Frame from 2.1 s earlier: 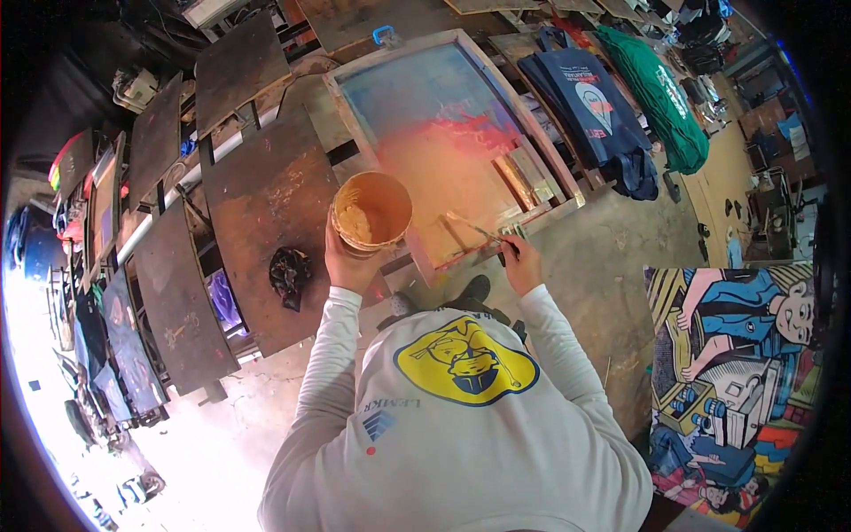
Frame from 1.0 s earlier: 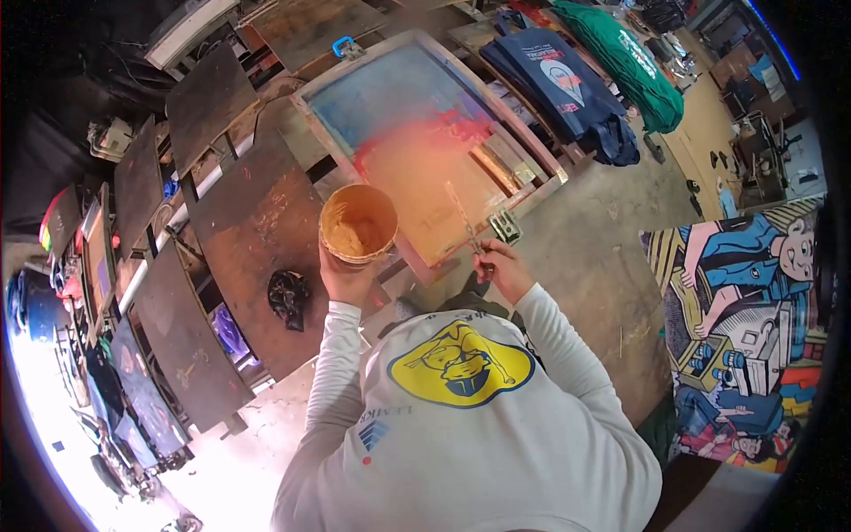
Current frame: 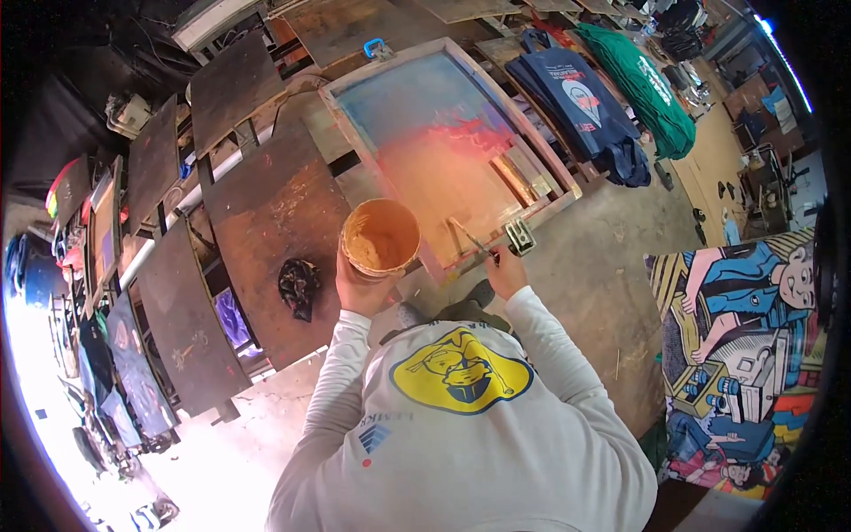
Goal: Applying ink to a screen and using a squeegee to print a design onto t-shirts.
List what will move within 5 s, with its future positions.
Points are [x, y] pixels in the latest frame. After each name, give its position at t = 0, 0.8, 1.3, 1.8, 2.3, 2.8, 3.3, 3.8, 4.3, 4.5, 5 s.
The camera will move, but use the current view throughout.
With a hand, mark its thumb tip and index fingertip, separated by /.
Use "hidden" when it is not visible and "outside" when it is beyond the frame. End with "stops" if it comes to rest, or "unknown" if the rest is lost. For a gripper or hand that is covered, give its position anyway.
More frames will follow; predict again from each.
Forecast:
small bucket of orange ink: [380, 238] [392, 232] [396, 228] [394, 225] [395, 223] [392, 222] [403, 223] [420, 239] [433, 241] [433, 240] [428, 248]
thin ink spatula: [472, 238] [477, 239] [478, 237] [478, 235] [478, 235] [491, 222] [474, 211] stops
left hand: [401, 272]/[356, 234] [409, 266]/[366, 227] [412, 262]/[371, 223] [411, 259]/[369, 219] [411, 257]/[370, 217] [412, 255]/[368, 216] [434, 247]/[379, 223] [456, 256]/[400, 247] [475, 254]/[412, 249] [474, 253]/[413, 249] [469, 258]/[408, 259]
right hand: [488, 258]/[492, 254] [489, 261]/[494, 254] [491, 258]/[497, 252] [489, 258]/[494, 253] [489, 258]/[493, 253] [515, 225]/[516, 232] [502, 201]/[502, 203] [494, 198]/[494, 195] [499, 201]/[500, 196] [494, 201]/[495, 195] [496, 201]/[492, 198]

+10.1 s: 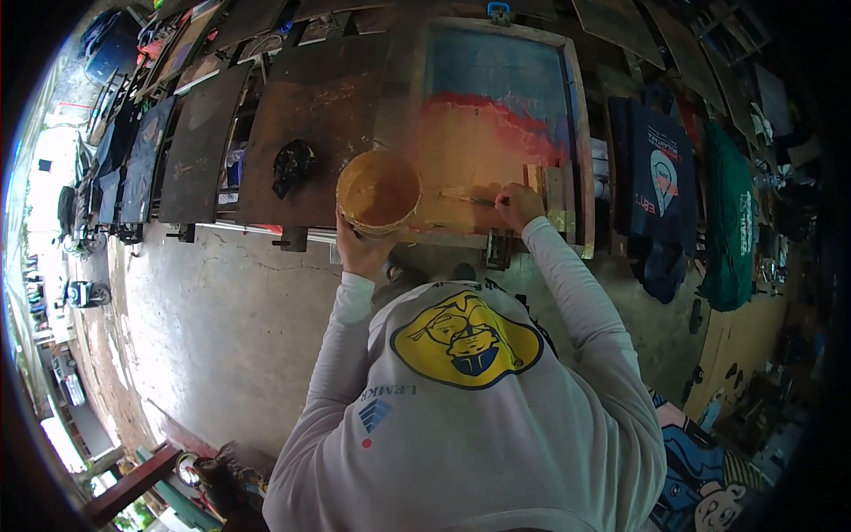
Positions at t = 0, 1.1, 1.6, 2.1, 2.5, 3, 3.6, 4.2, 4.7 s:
thin ink spatula: [471, 198] [464, 199] [464, 199] [470, 201] [477, 200] [478, 201] [495, 198] [475, 199] [491, 198]
right hand: [499, 205]/[501, 203] [490, 206]/[493, 204] [491, 207]/[493, 201] [504, 207]/[505, 201] [507, 209]/[507, 203] [509, 213]/[508, 205] [522, 213]/[517, 204] [503, 212]/[501, 203] [518, 215]/[517, 207]

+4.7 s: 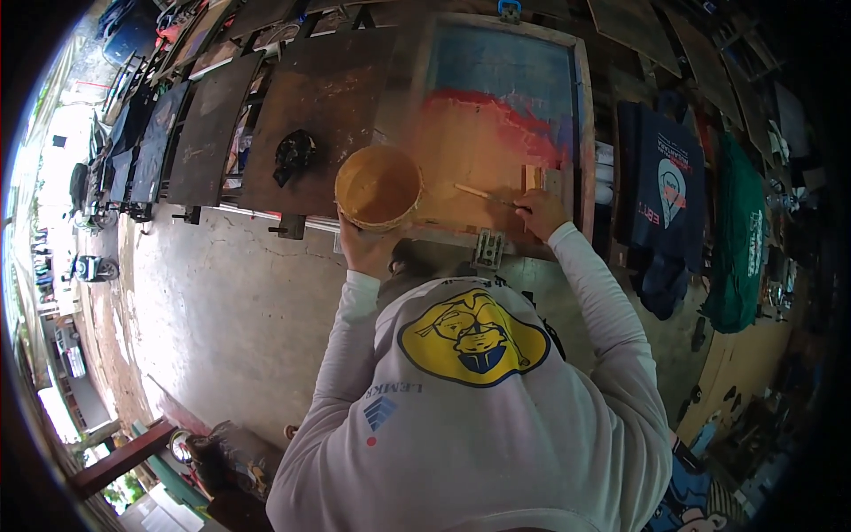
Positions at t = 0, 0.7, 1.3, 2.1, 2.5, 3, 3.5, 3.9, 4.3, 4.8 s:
small bucket of orange ink: [378, 189] [361, 149] [382, 129] [382, 144] [369, 166] [361, 179] [361, 171] [367, 160] [370, 161] [372, 168]
thin ink spatula: [488, 197] [479, 199] [485, 224] [482, 206] [470, 197] [491, 196] [513, 180] [648, 109] [523, 167] [490, 197]
left hand: [408, 225]/[362, 190] [385, 185]/[347, 147] [383, 168]/[369, 122] [396, 186]/[365, 141] [396, 204]/[352, 165] [394, 214]/[348, 179] [388, 207]/[345, 170] [390, 200]/[351, 157] [391, 199]/[351, 157] [393, 205]/[354, 167]
right hand: [515, 216]/[514, 208] [504, 219]/[503, 208] [512, 244]/[514, 237] [507, 220]/[509, 214] [494, 212]/[495, 208] [517, 213]/[520, 213] [524, 195]/[518, 201] [620, 154]/[614, 146] [550, 181]/[538, 188] [516, 210]/[516, 207]

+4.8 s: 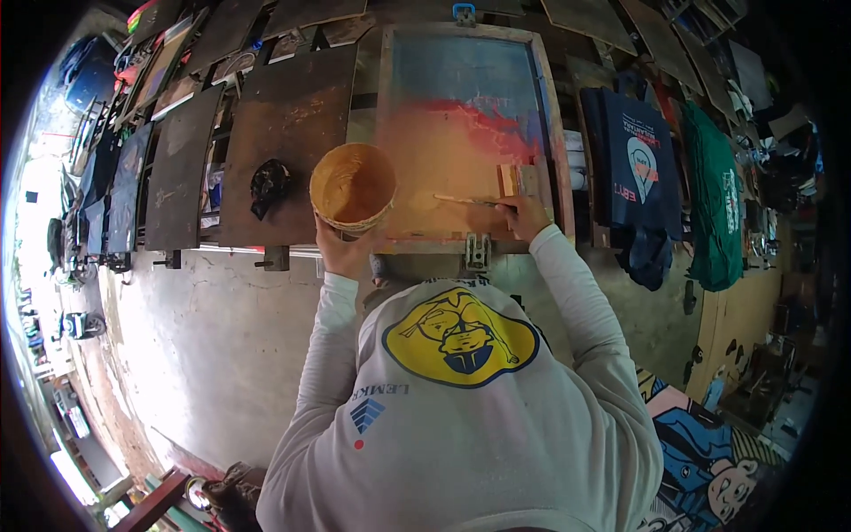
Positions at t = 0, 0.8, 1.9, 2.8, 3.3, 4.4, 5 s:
small bucket of orange ink: [352, 189] [364, 183] [359, 185] [365, 188] [364, 188] [409, 198] [413, 198]
thin ink spatula: [469, 201] [475, 209] [472, 217] [474, 207] [469, 211] [460, 198] [457, 220]
left hand: [379, 223]/[335, 191] [388, 218]/[345, 182] [383, 219]/[340, 183] [392, 225]/[344, 187] [391, 224]/[343, 187] [412, 231]/[366, 176] [410, 228]/[369, 173]
right hand: [497, 210]/[497, 207] [503, 217]/[503, 212] [503, 215]/[508, 217] [505, 214]/[507, 210] [500, 227]/[501, 219] [494, 208]/[489, 197] [481, 222]/[477, 215]

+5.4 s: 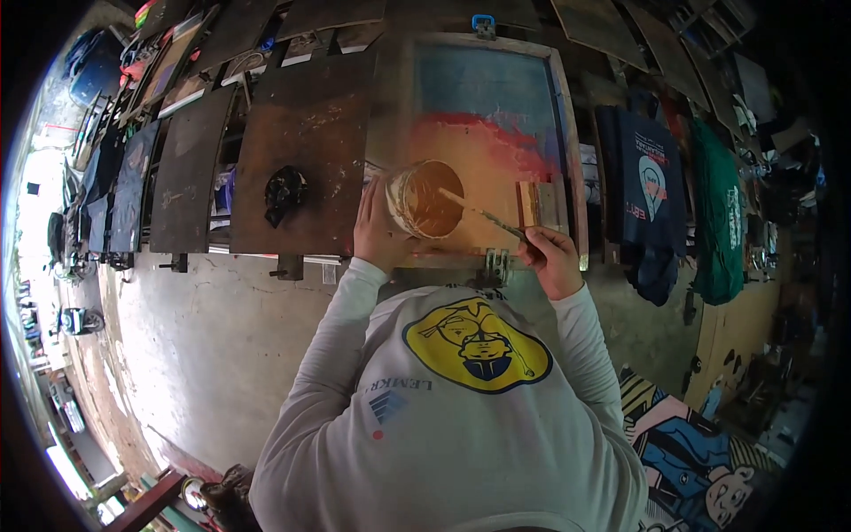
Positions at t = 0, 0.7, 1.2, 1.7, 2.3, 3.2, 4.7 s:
small bucket of orange ink: [425, 199] [387, 187] [404, 199] [396, 199] [329, 132] [344, 49] [410, 54]
thin ink spatula: [481, 213] [492, 224] [503, 221] [511, 191] [390, 148] [373, 45] hidden
left hand: [427, 235]/[384, 176] [398, 221]/[344, 178] [408, 232]/[357, 186] [410, 233]/[355, 187] [362, 173]/[330, 131] [349, 84]/[332, 72] [551, 181]/[553, 166]
right hand: [531, 230]/[521, 234] [524, 235]/[521, 227] [528, 235]/[525, 226] [545, 217]/[536, 207] [460, 183]/[461, 167] [498, 258]/[496, 253] [603, 266]/[592, 269]

